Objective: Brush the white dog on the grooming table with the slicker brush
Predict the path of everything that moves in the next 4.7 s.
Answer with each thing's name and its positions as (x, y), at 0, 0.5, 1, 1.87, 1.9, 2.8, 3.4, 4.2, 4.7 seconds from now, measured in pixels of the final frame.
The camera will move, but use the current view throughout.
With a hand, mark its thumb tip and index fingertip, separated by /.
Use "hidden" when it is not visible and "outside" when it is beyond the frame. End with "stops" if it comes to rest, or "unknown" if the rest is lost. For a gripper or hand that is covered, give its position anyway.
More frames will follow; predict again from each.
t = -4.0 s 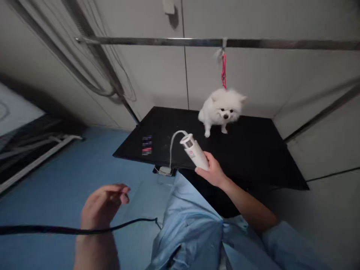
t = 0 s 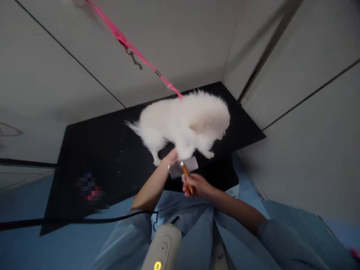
white fluffy dog: hidden (193, 122) (190, 111) (160, 59) (152, 53) hidden hidden hidden hidden
slicker brush with orange handle: (184, 170) (194, 169) (187, 140) (152, 119) (153, 112) (106, 104) (39, 117) (151, 132) (152, 86)
right hand: (183, 175)/(183, 179) (194, 168)/(194, 173) (196, 147)/(192, 145) (165, 128)/(162, 133) (164, 128)/(161, 133) (139, 120)/(145, 126) (102, 142)/(116, 152) (144, 133)/(150, 130) (141, 119)/(147, 121)

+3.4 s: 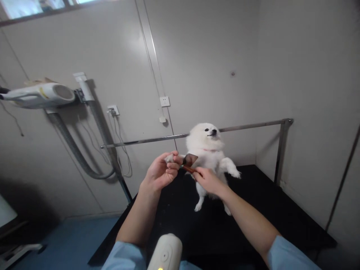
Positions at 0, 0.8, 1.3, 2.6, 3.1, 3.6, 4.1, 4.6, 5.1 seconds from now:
white fluffy dog: (208, 157) (206, 155) (214, 147) (206, 160) (207, 167) (206, 169) (206, 157) (207, 160) (211, 153)
slicker brush with orange handle: (188, 167) (206, 183) (213, 162) (225, 155) (228, 142) (223, 122) (204, 174) (204, 203) (204, 182)
left hand: (172, 155)/(172, 153) (180, 125)/(185, 130) (199, 112)/(205, 117) (188, 178)/(189, 163) (199, 158)/(200, 162) (201, 132)/(196, 136) (193, 126)/(189, 135) (196, 128)/(194, 138) (205, 127)/(201, 134)
right hand: (197, 177)/(197, 183) (204, 182)/(206, 182) (206, 174)/(206, 176) (216, 155)/(217, 157) (215, 151)/(215, 154) (207, 131)/(201, 143) (198, 192)/(200, 198) (197, 192)/(198, 203) (203, 186)/(198, 192)

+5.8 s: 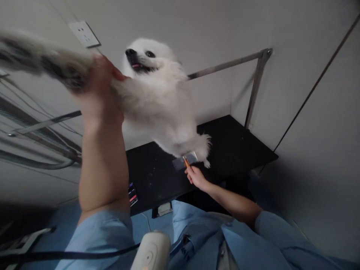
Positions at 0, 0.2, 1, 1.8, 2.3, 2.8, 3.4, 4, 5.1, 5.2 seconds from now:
white fluffy dog: (160, 105) (160, 107) (160, 114) (160, 115) (176, 119) (181, 114) (187, 108) (192, 107) (181, 99) (179, 97)
slicker brush with orange handle: (186, 161) (189, 156) (165, 157) (175, 141) (176, 157) (180, 132) (184, 133) (187, 138) (189, 145) (192, 145)
right hand: (186, 161)/(186, 169) (186, 161)/(188, 167) (164, 159)/(166, 165) (170, 153)/(173, 158) (171, 153)/(175, 160) (169, 146)/(173, 152) (175, 144)/(177, 150) (182, 141)/(183, 147) (188, 155)/(189, 160) (189, 155)/(190, 160)

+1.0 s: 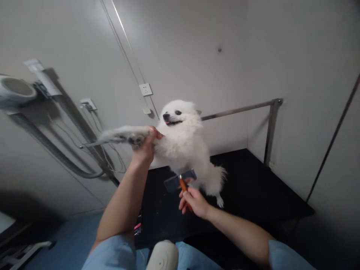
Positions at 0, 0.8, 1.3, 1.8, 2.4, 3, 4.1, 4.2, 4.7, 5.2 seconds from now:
white fluffy dog: (187, 146) (188, 149) (198, 151) (202, 147) (207, 143) (211, 143) (204, 136) (203, 135) (200, 139) (191, 140)
slicker brush with orange handle: (182, 183) (194, 169) (192, 185) (198, 160) (201, 162) (204, 167) (205, 174) (207, 175) (201, 183) (195, 165)
left hand: (155, 126)/(154, 134) (202, 130)/(200, 132) (221, 105)/(219, 106) unknown
right hand: (181, 184)/(182, 191) (189, 180)/(190, 185) (189, 180)/(190, 188) (188, 173)/(190, 179) (192, 171)/(193, 177) (199, 169)/(199, 176) (203, 184)/(203, 191) (203, 184)/(204, 191) (200, 181)/(200, 189) (188, 176)/(190, 184)

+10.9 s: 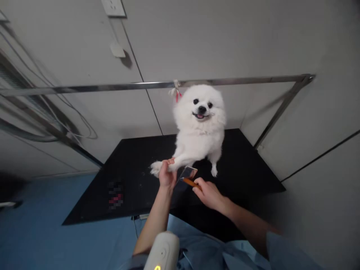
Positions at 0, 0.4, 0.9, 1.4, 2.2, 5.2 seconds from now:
white fluffy dog: (199, 133) (195, 133) (191, 137) (184, 136) (179, 124) (167, 131)
slicker brush with orange handle: (188, 179) (190, 166) (209, 124) (195, 145) (216, 141) (206, 175)
left hand: (164, 160)/(167, 166) (163, 167)/(166, 172) (165, 178)/(167, 181) (150, 170)/(151, 176) (114, 140)/(116, 152) (140, 154)/(154, 149)
right hand: (195, 181)/(194, 178) (207, 153)/(208, 153) (206, 136)/(209, 137) (212, 146)/(210, 144) (215, 143)/(214, 144) (207, 176)/(210, 182)

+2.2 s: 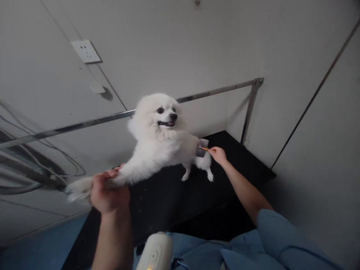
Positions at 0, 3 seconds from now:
white fluffy dog: (162, 143) (157, 151)
slicker brush with orange handle: (203, 149) (203, 183)
left hand: (104, 171)/(107, 182) (133, 179)/(147, 171)
right hand: (202, 151)/(202, 151) (204, 184)/(208, 189)

